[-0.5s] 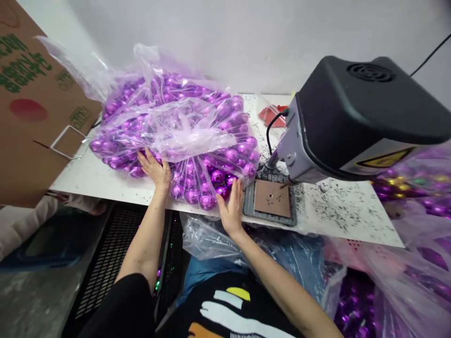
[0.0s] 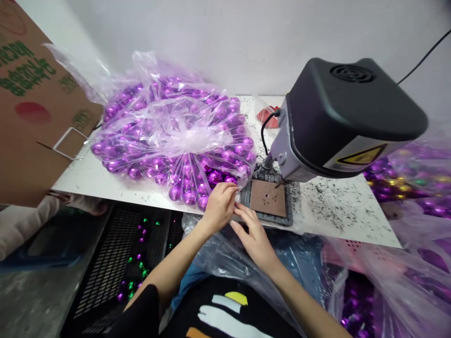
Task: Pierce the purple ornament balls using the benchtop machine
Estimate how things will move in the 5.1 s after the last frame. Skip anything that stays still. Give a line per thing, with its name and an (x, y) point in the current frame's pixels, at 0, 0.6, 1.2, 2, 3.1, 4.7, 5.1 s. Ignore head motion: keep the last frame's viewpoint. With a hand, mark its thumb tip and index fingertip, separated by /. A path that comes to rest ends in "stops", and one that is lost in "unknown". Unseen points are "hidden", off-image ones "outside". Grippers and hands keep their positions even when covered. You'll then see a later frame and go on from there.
red-handled drill press lever: hidden (405, 127) (405, 127) (405, 127) (398, 195) (406, 182) (428, 147)
purple ornament ball: hidden (230, 171) (264, 204) (267, 190) (271, 193) (271, 193) (272, 201)
left hand: (234, 194)/(242, 189) (235, 180)/(231, 164) (266, 204)/(262, 197) (273, 198)/(269, 182) (276, 201)/(273, 186) (276, 201)/(274, 186) (277, 212)/(275, 190)
right hand: (232, 220)/(229, 209) (327, 237)/(309, 215) (307, 220)/(296, 211) (312, 217)/(300, 208) (382, 178)/(373, 180) (408, 166)/(371, 166) (442, 124)/(390, 147)

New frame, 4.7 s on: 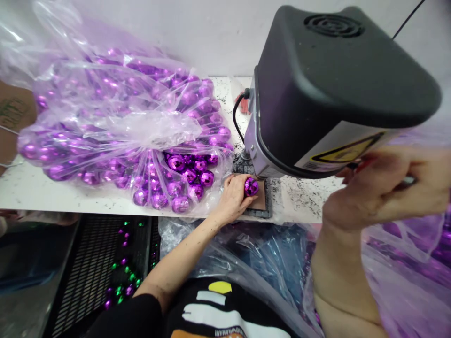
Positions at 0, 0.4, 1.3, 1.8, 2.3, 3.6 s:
red-handled drill press lever: (384, 174) (411, 132) hidden hidden hidden (405, 127)
purple ornament ball: (251, 187) (251, 197) hidden hidden hidden hidden
purple ornament ball: hidden hidden (214, 179) (240, 184) (250, 186) (250, 186)
left hand: (256, 195)/(253, 179) (256, 207)/(254, 185) (221, 190)/(213, 164) (245, 186)/(241, 176) (254, 194)/(252, 176) (256, 194)/(252, 178)
right hand: (393, 159)/(350, 157) (450, 101)/(371, 134) (394, 82)/(361, 104) (395, 74)/(373, 111) (400, 75)/(380, 113) (392, 97)/(371, 125)

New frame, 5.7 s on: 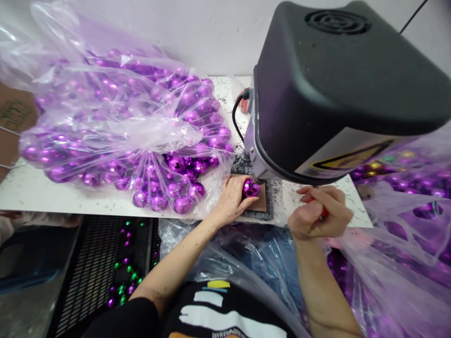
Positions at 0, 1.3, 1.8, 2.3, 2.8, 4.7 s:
red-handled drill press lever: hidden hidden (404, 108) (408, 111) (407, 112) (339, 208)
purple ornament ball: hidden (199, 190) (236, 197) (242, 185) (249, 189) (250, 189)
left hand: (257, 198)/(251, 180) (204, 194)/(197, 180) (233, 190)/(236, 185) (247, 186)/(241, 176) (255, 197)/(251, 179) (257, 195)/(251, 181)

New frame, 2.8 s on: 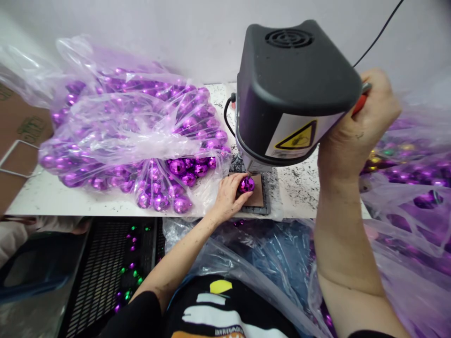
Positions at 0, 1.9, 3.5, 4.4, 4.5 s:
red-handled drill press lever: (359, 101) (323, 193) hidden (361, 100) (361, 100)
purple ornament ball: hidden hidden (200, 191) (240, 183) (241, 184)
left hand: (252, 192)/(248, 176) (254, 191)/(248, 177) (209, 192)/(203, 187) (245, 189)/(241, 173) (247, 191)/(242, 174)
right hand: (361, 72)/(336, 103) (308, 178)/(300, 174) unknown

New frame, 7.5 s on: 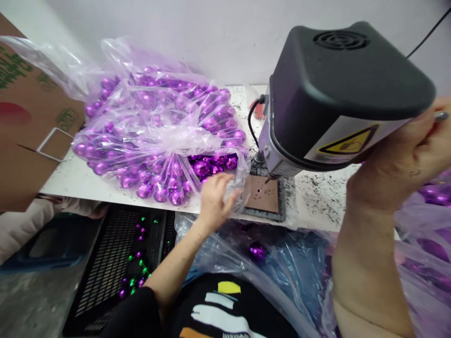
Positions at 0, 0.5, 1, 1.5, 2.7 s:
red-handled drill press lever: (426, 117) (421, 119) (423, 106) (423, 104) (352, 202)
purple ornament ball: hidden (230, 186) (257, 192) (260, 189) (263, 189)
left hand: (240, 194)/(235, 177) (233, 187)/(232, 173) (262, 198)/(256, 181) (264, 195)/(264, 181) (268, 196)/(264, 182)
right hand: (443, 104)/(379, 125) (423, 83)/(380, 118) (431, 82)/(386, 119) (441, 83)/(388, 115) (339, 191)/(328, 189)

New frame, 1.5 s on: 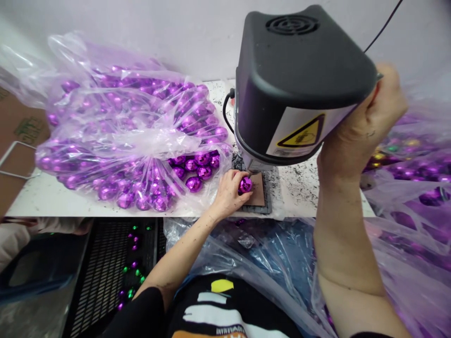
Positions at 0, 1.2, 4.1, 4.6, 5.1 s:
red-handled drill press lever: (375, 89) (323, 191) (373, 93) (368, 154) (331, 190)
right hand: (385, 66)/(348, 102) (311, 181)/(302, 180) (379, 63)/(350, 97) (344, 137)/(337, 140) (309, 178)/(309, 177)

